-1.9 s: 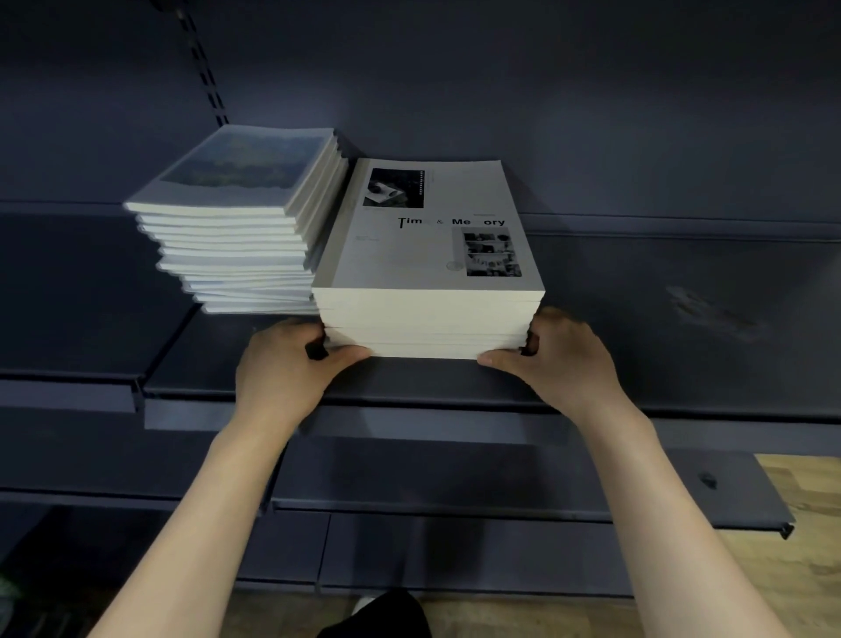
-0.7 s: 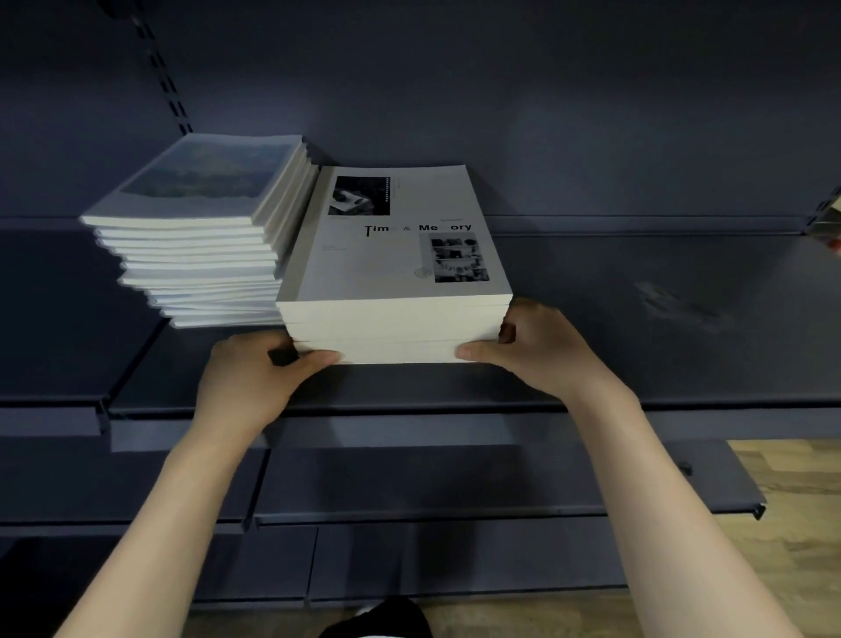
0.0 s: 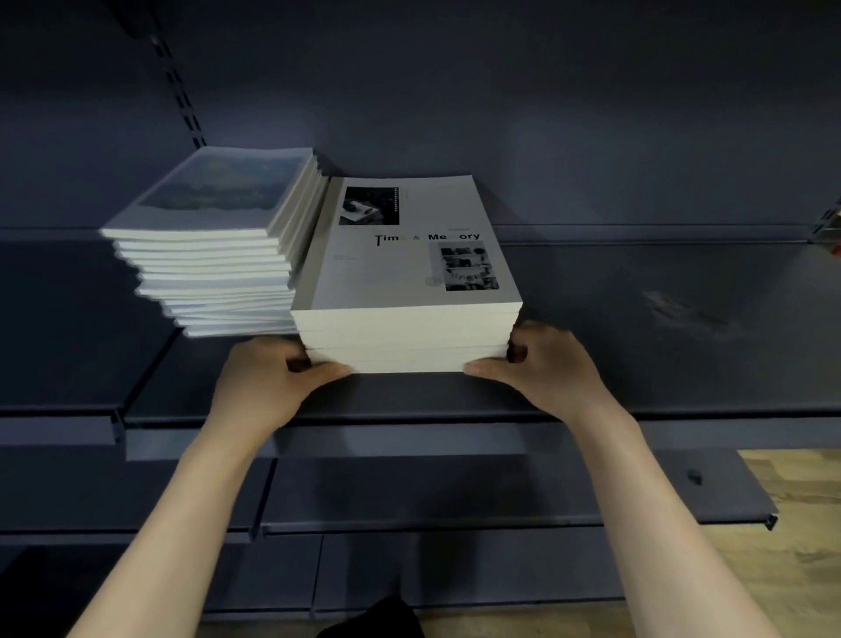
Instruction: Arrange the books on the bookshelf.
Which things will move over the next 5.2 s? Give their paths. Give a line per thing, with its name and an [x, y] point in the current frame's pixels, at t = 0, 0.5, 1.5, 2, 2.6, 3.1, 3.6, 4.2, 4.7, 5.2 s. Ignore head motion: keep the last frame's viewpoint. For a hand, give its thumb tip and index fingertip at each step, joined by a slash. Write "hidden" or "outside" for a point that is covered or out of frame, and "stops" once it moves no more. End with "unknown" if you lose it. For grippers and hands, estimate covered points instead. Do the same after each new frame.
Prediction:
left hand: [349, 362]/[334, 356] [344, 362]/[329, 351] [340, 366]/[336, 344] [343, 361]/[335, 345] [330, 360]/[332, 353] [327, 358]/[328, 356] [338, 351]/[326, 349] [330, 342]/[319, 343] stops
right hand: [466, 361]/[479, 347] [460, 360]/[472, 342] [464, 355]/[474, 320] [461, 354]/[474, 326] [463, 353]/[469, 337] [464, 347]/[491, 372] [458, 345]/[479, 342] [459, 345]/[480, 331] [461, 357]/[479, 333] [461, 357]/[482, 338]

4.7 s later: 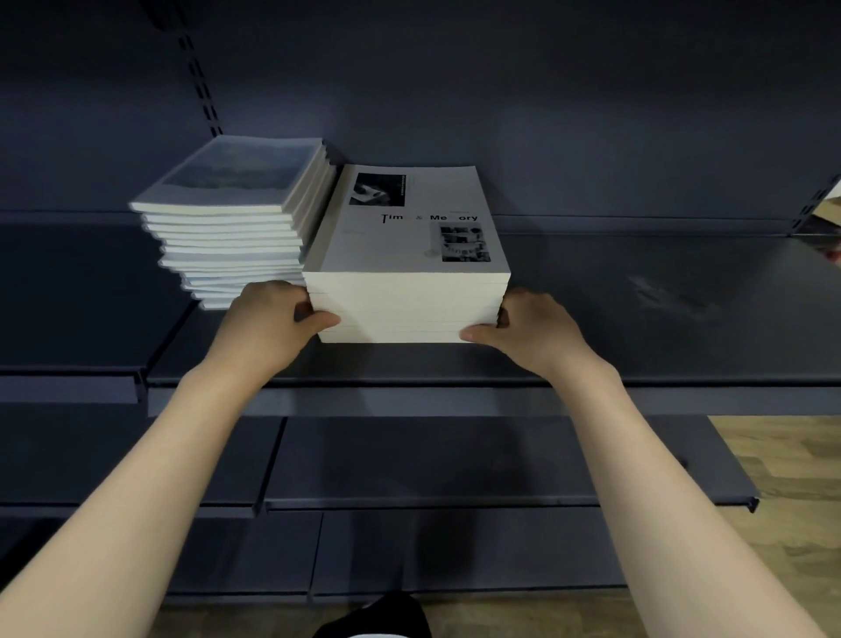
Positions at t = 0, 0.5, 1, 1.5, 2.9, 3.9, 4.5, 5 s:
left hand: [334, 308]/[324, 303] [336, 312]/[327, 308] [337, 312]/[320, 312] [344, 318]/[329, 308] [345, 325]/[336, 323] [338, 333]/[320, 349] [389, 311]/[365, 237] [394, 319]/[397, 257]
right hand: [460, 328]/[477, 309] [460, 328]/[479, 313] [459, 322]/[480, 300] [456, 329]/[473, 310] [464, 325]/[474, 316] [462, 333]/[478, 338] [401, 296]/[433, 226] [434, 313]/[430, 258]

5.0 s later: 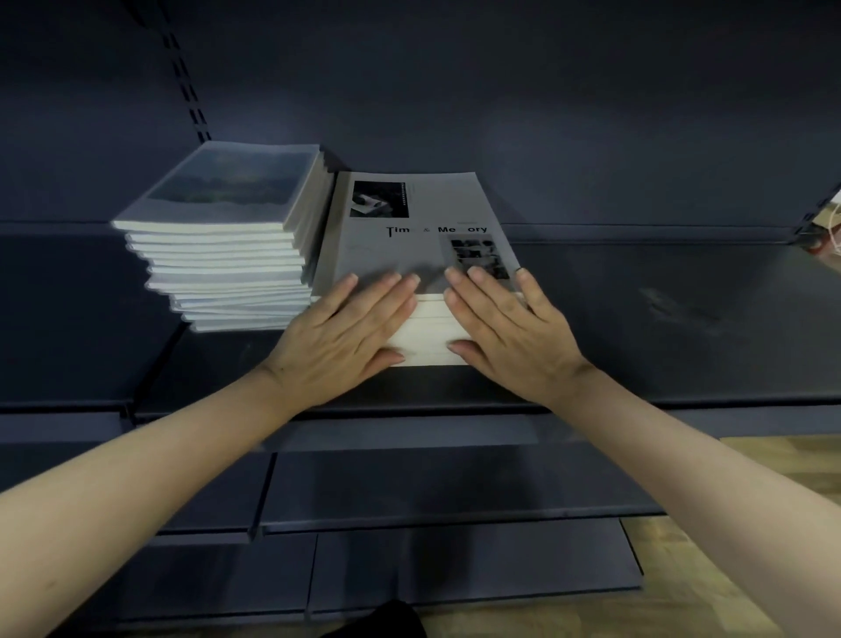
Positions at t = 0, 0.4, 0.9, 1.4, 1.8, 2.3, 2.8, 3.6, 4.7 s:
left hand: [405, 342]/[412, 280] [405, 341]/[418, 281] [389, 360]/[425, 317] [382, 361]/[424, 329] [379, 367]/[423, 329] [347, 343]/[414, 353] [363, 358]/[399, 340] [351, 338]/[326, 350] [344, 330]/[322, 341]
right hand: [448, 335]/[447, 280] [446, 340]/[445, 285] [445, 351]/[432, 297] [449, 331]/[443, 280] [446, 326]/[463, 260] [448, 356]/[477, 252] [451, 339]/[526, 251] [474, 339]/[502, 331] [479, 326]/[508, 318]

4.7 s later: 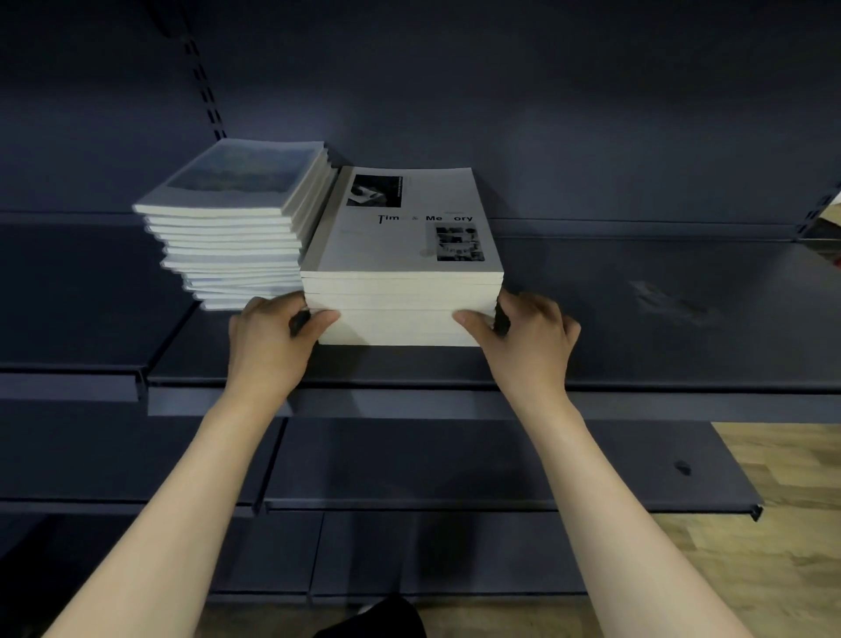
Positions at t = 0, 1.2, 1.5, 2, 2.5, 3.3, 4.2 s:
left hand: [334, 309]/[315, 319] [343, 308]/[316, 335] [340, 313]/[313, 344] [342, 314]/[315, 330] [344, 273]/[308, 218] [317, 246]/[292, 193] [203, 240]/[188, 167]
right hand: [460, 307]/[490, 302] [458, 317]/[484, 332] [462, 315]/[482, 337] [461, 320]/[478, 326] [443, 275]/[507, 206] [352, 243]/[368, 209] [225, 229]/[260, 159]

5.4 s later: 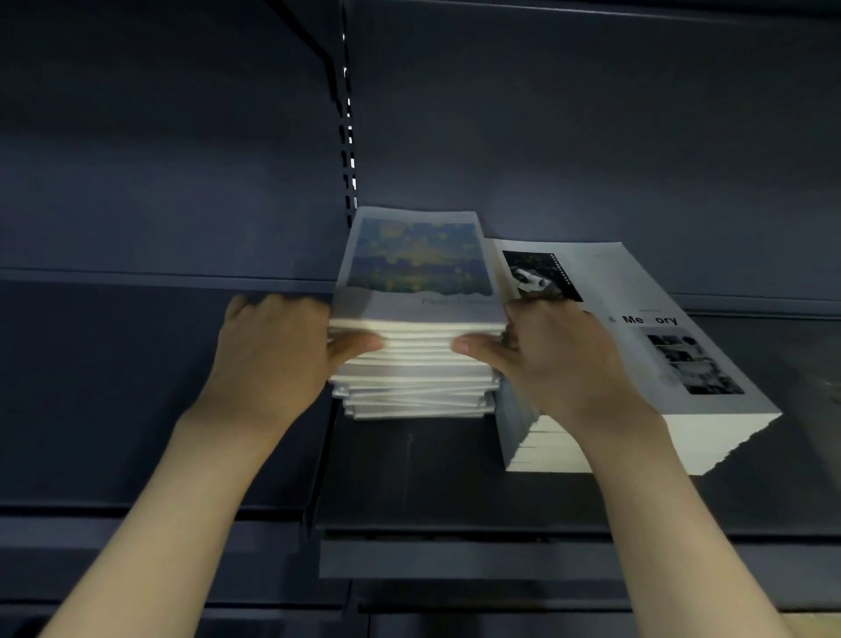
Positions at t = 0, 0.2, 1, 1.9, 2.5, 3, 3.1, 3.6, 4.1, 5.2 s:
left hand: [391, 338]/[308, 356] [394, 347]/[313, 359] [377, 354]/[339, 345] [368, 364]/[340, 355] [363, 348]/[358, 348] [346, 344]/[344, 343] [347, 346]/[346, 341] [370, 375]/[352, 362] [363, 372]/[329, 382] [358, 381]/[346, 373]
right hand: [446, 335]/[516, 353] [447, 340]/[514, 355] [452, 356]/[509, 362] [465, 358]/[508, 359] [482, 353]/[509, 349] [469, 354]/[510, 366] [470, 354]/[507, 367] [458, 358]/[504, 373] [466, 376]/[498, 369] [471, 372]/[515, 373]

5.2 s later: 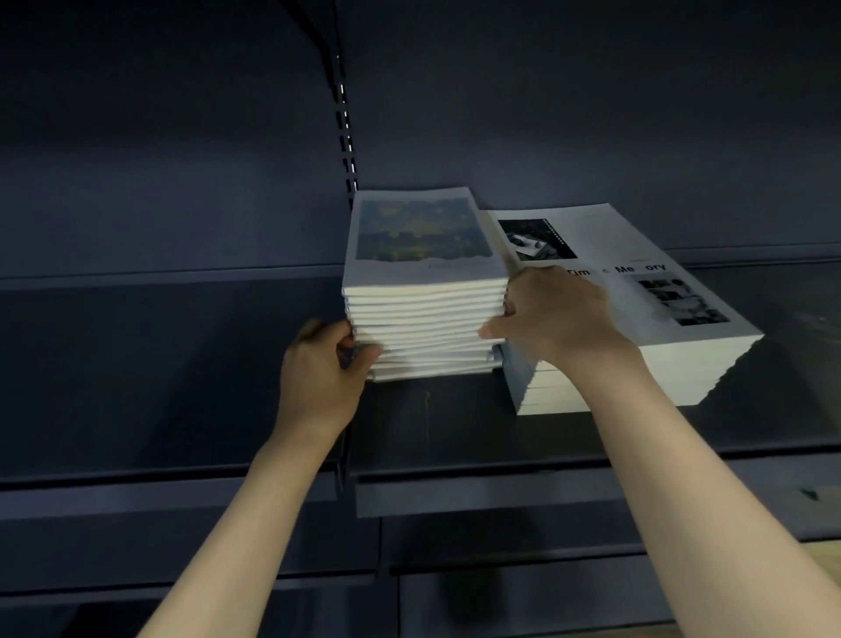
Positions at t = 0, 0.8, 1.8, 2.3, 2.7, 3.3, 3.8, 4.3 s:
left hand: [375, 343]/[363, 337] [395, 349]/[367, 346] [408, 351]/[363, 352] [383, 343]/[348, 344] [382, 344]/[348, 348] [381, 336]/[356, 351] [384, 354]/[345, 362] [382, 358]/[346, 363]
right hand: [478, 325]/[518, 319] [495, 320]/[510, 314] [483, 349]/[511, 320] [464, 343]/[497, 329] [443, 330]/[478, 340] [449, 347]/[483, 337] [452, 338]/[497, 329] [450, 337]/[494, 320]

